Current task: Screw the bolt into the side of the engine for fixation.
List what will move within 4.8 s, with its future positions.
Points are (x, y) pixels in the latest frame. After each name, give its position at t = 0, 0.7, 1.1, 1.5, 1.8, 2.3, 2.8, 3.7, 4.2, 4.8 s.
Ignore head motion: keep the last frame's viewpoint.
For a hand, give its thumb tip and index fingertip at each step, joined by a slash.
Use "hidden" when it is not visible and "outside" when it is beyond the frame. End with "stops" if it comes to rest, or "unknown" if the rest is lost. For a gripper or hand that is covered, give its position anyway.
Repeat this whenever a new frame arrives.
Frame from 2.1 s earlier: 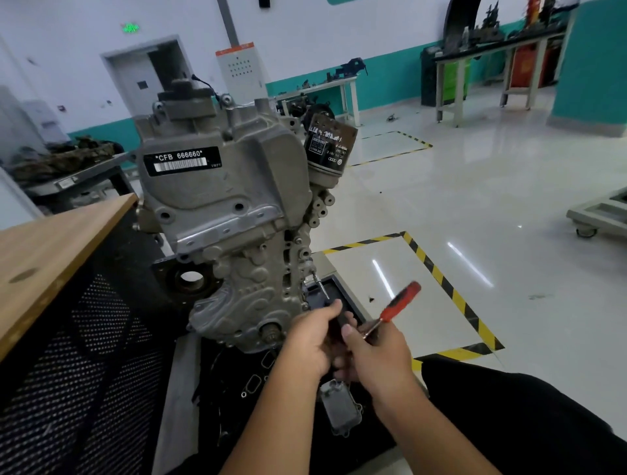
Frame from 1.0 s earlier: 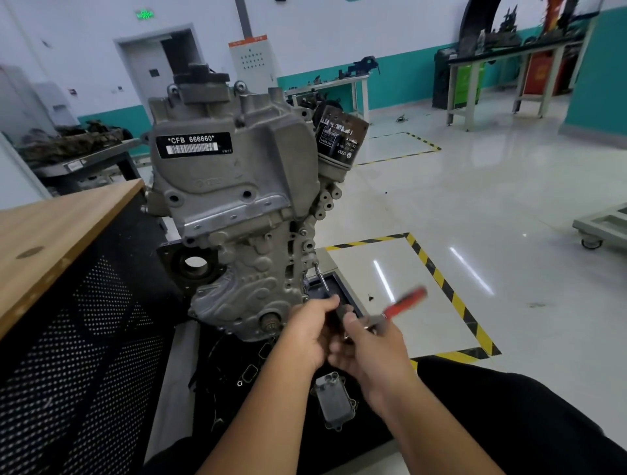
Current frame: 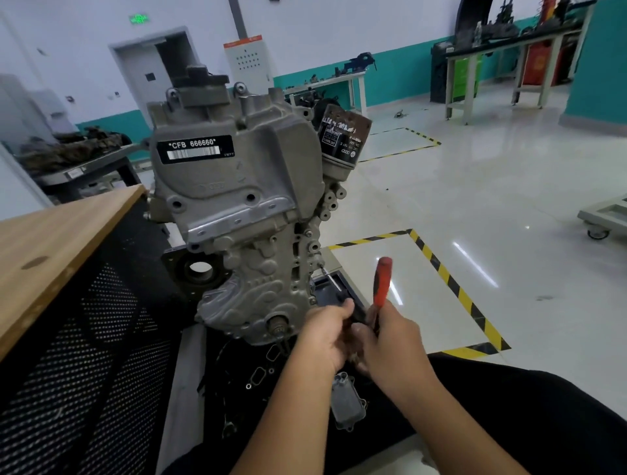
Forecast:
red-handled ratchet with black driver extension: (375, 311) (384, 314) (377, 309) (378, 303) (393, 321) (372, 308) (387, 316) (389, 319) (365, 320) (377, 311)
left hand: (356, 305)/(360, 310) (356, 306)/(363, 313) (352, 303)/(362, 310) (359, 300)/(358, 309) (357, 306)/(363, 311) (358, 298)/(361, 310) (360, 301)/(368, 310) (357, 298)/(364, 308) (349, 292)/(364, 300) (352, 297)/(363, 311)
right hand: (363, 305)/(371, 309) (365, 308)/(367, 311) (359, 307)/(366, 307) (359, 304)/(367, 307) (360, 310)/(352, 310) (361, 300)/(370, 304) (367, 311)/(370, 311) (361, 316)/(363, 318) (358, 312)/(349, 312) (354, 317)/(368, 314)

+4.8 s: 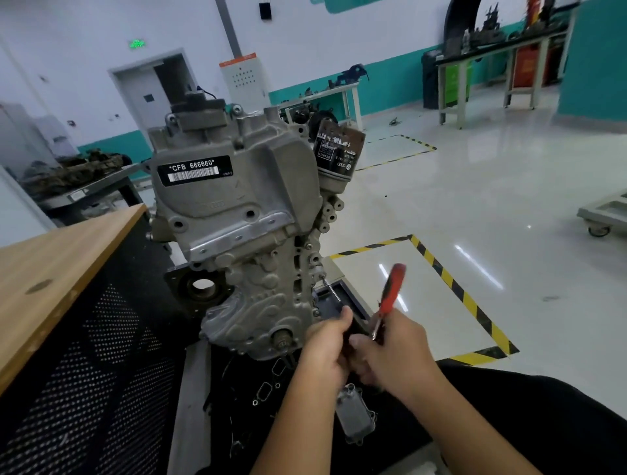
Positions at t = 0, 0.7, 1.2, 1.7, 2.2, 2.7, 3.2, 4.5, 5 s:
red-handled ratchet with black driver extension: (379, 321) (361, 338) (396, 322) (383, 334) (393, 339) (393, 338) (393, 340) (401, 322) (377, 310)
left hand: (354, 308)/(365, 322) (346, 310)/(360, 313) (351, 307)/(363, 313) (358, 312)/(361, 319) (353, 303)/(363, 318) (345, 308)/(363, 319) (346, 314)/(358, 323) (363, 318)/(370, 324) (359, 309)/(372, 317)
right hand: (357, 328)/(370, 325) (358, 328)/(348, 324) (361, 321)/(363, 324) (360, 328)/(373, 326) (354, 342)/(361, 340) (362, 335)/(360, 340) (363, 330)/(352, 335) (370, 322)/(377, 335) (357, 322)/(374, 331)

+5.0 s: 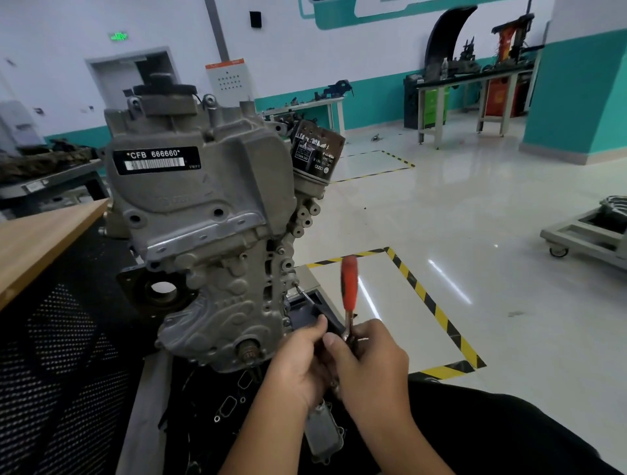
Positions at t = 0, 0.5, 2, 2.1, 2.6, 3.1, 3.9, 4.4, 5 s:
red-handled ratchet with black driver extension: (349, 321) (344, 319) (367, 340) (369, 346) (333, 334) (349, 335) (357, 336) (371, 340) (391, 338)
left hand: (331, 319)/(343, 328) (325, 312)/(344, 322) (325, 312)/(337, 322) (326, 320)/(334, 324) (325, 320)/(329, 321) (311, 314)/(310, 317) (280, 250)/(283, 256) (267, 289)/(280, 296) (298, 281)/(302, 284)
right hand: (327, 334)/(345, 344) (322, 333)/(335, 343) (333, 330)/(328, 337) (332, 336)/(329, 338) (316, 350)/(330, 344) (321, 345)/(333, 355) (318, 341)/(328, 333) (328, 336)/(333, 344) (339, 335)/(349, 342)

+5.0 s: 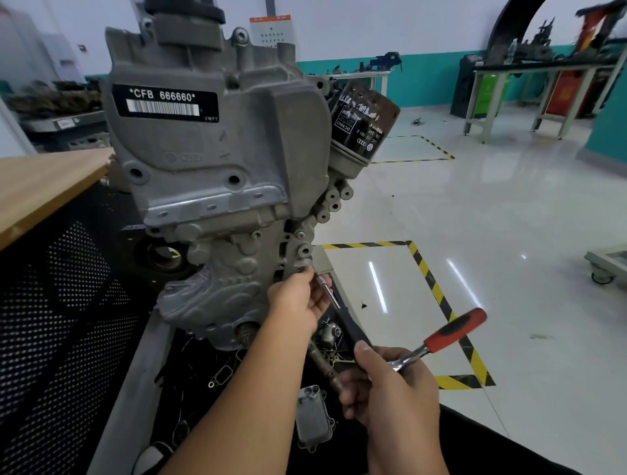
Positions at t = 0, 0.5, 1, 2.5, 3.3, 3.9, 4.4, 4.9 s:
red-handled ratchet with black driver extension: (411, 356) (405, 359) (396, 366) (400, 352) (371, 347) (421, 320) (385, 334) (380, 343)
left hand: (314, 269)/(318, 273) (311, 246)/(316, 247) (303, 248)/(309, 250) (308, 245)/(312, 249) (307, 237)/(311, 241) (325, 244)/(343, 249) (340, 279)/(350, 282) (342, 278)/(345, 280)
right hand: (353, 346)/(363, 355) (337, 344)/(350, 350) (320, 351)/(333, 358) (331, 335)/(344, 347) (312, 356)/(327, 341) (350, 311)/(358, 326) (348, 331)/(359, 339) (346, 342)/(357, 320)

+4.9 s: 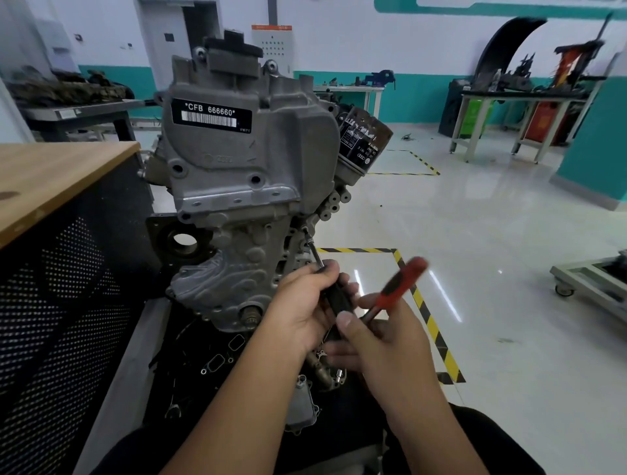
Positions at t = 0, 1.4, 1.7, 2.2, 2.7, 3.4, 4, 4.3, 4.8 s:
red-handled ratchet with black driver extension: (369, 314) (388, 290) (388, 286) (362, 303) (365, 288) (359, 295) (395, 301) (366, 295) (390, 302)
left hand: (340, 265)/(343, 267) (335, 263)/(342, 261) (335, 268)/(342, 268) (334, 264)/(343, 263) (333, 264)/(342, 260) (335, 262)/(343, 259) (338, 254)/(347, 264) (338, 263)/(345, 269) (327, 272)/(342, 270)
right hand: (343, 311)/(353, 293) (363, 285)/(361, 297) (356, 291)/(370, 296) (338, 308)/(352, 312) (349, 290)/(359, 302) (342, 302)/(353, 301) (374, 285)/(361, 296) (339, 306)/(356, 309) (358, 290)/(354, 302)

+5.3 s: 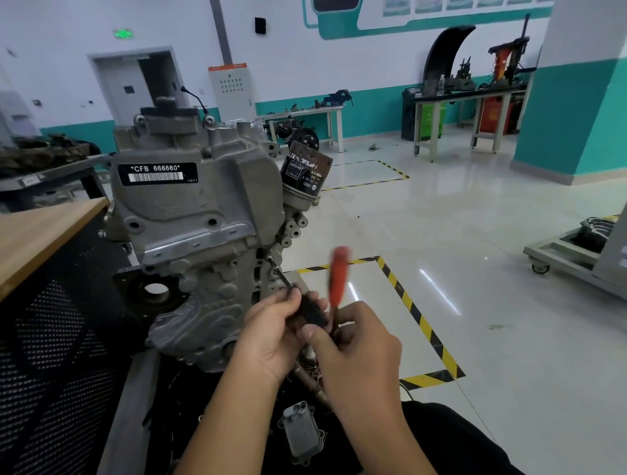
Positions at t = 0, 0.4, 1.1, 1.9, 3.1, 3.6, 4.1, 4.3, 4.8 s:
red-handled ratchet with black driver extension: (333, 312) (329, 318) (343, 331) (329, 314) (341, 320) (338, 312) (338, 324) (321, 331) (349, 327)
left hand: (303, 292)/(310, 291) (300, 287)/(304, 291) (289, 292)/(299, 290) (297, 289)/(304, 289) (295, 291)/(302, 293) (296, 282)/(301, 290) (307, 294)/(310, 292) (297, 296)/(306, 292) (300, 299)/(308, 301)
right hand: (308, 324)/(327, 327) (303, 330)/(319, 336) (305, 327)/(308, 337) (305, 331)/(313, 330) (307, 327)/(319, 326) (308, 324)/(319, 323) (307, 334)/(313, 327) (326, 314)/(305, 324) (316, 326)/(320, 333)

